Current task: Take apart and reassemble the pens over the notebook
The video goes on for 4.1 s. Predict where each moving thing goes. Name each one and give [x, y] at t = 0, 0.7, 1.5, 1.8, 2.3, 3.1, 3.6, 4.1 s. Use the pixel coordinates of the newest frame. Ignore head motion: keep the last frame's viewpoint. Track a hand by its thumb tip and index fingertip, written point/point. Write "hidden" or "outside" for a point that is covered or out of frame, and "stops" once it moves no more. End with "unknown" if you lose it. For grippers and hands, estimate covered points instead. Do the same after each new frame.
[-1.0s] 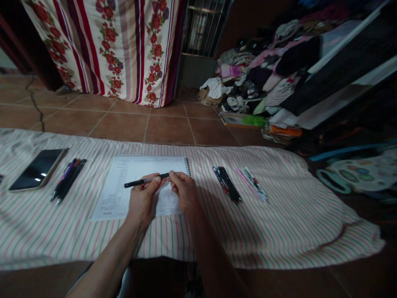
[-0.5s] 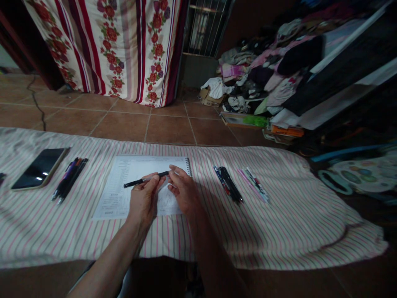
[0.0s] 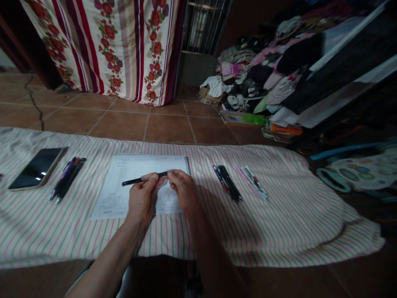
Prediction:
black pen with clear barrel: [145, 178] [144, 178] [144, 178] [143, 178] [144, 179] [154, 187] [157, 182] [157, 183]
left hand: [157, 176]/[156, 175] [158, 175]/[155, 175] [158, 175]/[155, 175] [156, 175]/[154, 176] [157, 175]/[155, 175] [160, 184]/[159, 179] [158, 184]/[161, 179] [159, 183]/[162, 183]

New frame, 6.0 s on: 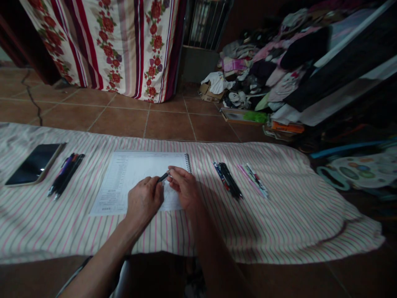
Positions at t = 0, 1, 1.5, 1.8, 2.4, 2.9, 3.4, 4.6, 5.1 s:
right hand: [170, 169]/[169, 168] [173, 169]/[174, 167] [175, 170]/[175, 168] [177, 172]/[174, 169] [177, 174]/[173, 171] [184, 173]/[177, 169] [182, 173]/[178, 172] [164, 170]/[165, 174] [170, 167]/[170, 169]

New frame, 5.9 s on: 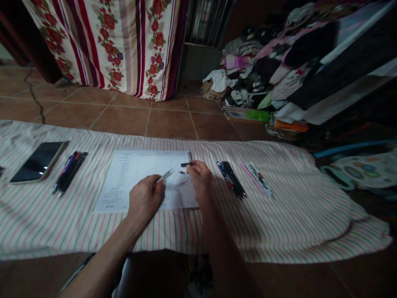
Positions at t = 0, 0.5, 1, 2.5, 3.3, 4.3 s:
black pen with clear barrel: [160, 180] [161, 180] [161, 180] [161, 180] [146, 179] [151, 179]
thin pen ink refill: hidden hidden hidden [172, 171] [181, 168] [168, 173]
left hand: [161, 181]/[161, 180] [161, 181]/[161, 180] [161, 181]/[161, 180] [159, 183]/[161, 180] [143, 183]/[143, 180] [150, 182]/[150, 180]
right hand: [187, 166]/[190, 162] [186, 168]/[186, 164] [189, 170]/[187, 163] [176, 166]/[173, 171] [195, 161]/[194, 164] [173, 173]/[173, 181]

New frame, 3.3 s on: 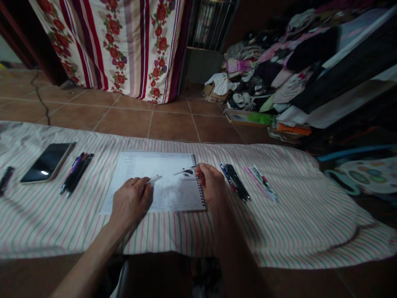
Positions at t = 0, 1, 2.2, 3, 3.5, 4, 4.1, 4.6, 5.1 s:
black pen with clear barrel: [151, 181] [155, 181] [164, 183] [164, 184] [163, 182] [154, 178] [154, 178] [152, 175] [152, 175]
thin pen ink refill: [186, 171] [174, 175] [171, 194] [171, 194] [167, 196] [171, 182] stops
left hand: [148, 185]/[148, 182] [155, 184]/[155, 182] [160, 185]/[163, 181] [162, 185]/[163, 183] [161, 184]/[161, 182] [155, 180]/[159, 177] [154, 182]/[160, 180] [147, 179]/[150, 174] [147, 180]/[149, 177]
right hand: [200, 164]/[198, 166] [178, 175]/[178, 183] [172, 178]/[170, 177] [175, 177]/[173, 176] [167, 198]/[167, 195] [174, 182]/[173, 183] [174, 182]/[174, 183] [171, 184]/[170, 182] [171, 184]/[171, 181]

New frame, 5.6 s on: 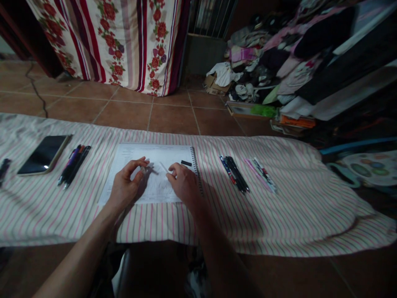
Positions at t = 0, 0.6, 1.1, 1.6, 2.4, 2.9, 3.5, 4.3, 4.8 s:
black pen with clear barrel: [148, 166] [153, 180] [152, 168] [152, 168] [152, 168] [152, 168] [152, 168] [152, 174] [156, 173]
thin pen ink refill: [168, 172] [167, 172] [170, 176] [170, 176] [167, 172] [165, 169] [169, 164] [184, 149] [198, 147]
left hand: [144, 171]/[146, 167] [147, 178]/[158, 174] [151, 177]/[159, 173] [163, 175]/[170, 171] [176, 172]/[181, 169] [150, 161]/[154, 156] [145, 164]/[151, 161] [141, 171]/[152, 166] [147, 172]/[157, 168]
right hand: [169, 174]/[169, 171] [168, 174]/[169, 174] [181, 166]/[178, 165] [191, 167]/[187, 162] [191, 165]/[189, 159] [168, 171]/[168, 169] [172, 167]/[171, 169] [180, 153]/[181, 144] [195, 147]/[193, 146]

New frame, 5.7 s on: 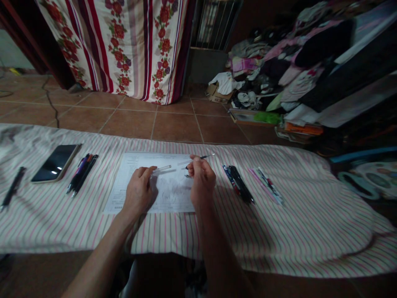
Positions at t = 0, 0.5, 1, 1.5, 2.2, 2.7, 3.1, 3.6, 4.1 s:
thin pen ink refill: [196, 160] [188, 161] [188, 162] [189, 161] [188, 162] [182, 164] [173, 161] [166, 162] [167, 162]
left hand: [147, 181]/[156, 168] [148, 182]/[156, 168] [150, 181]/[157, 169] [151, 180]/[158, 169] [152, 181]/[159, 170] [158, 177]/[162, 171] stops
right hand: [197, 157]/[189, 158] [190, 159]/[183, 161] [190, 159]/[182, 160] [189, 159]/[182, 160] [189, 159]/[181, 162] [183, 162]/[176, 162] [177, 164]/[173, 160] [197, 163]/[194, 159] [190, 175]/[189, 173]

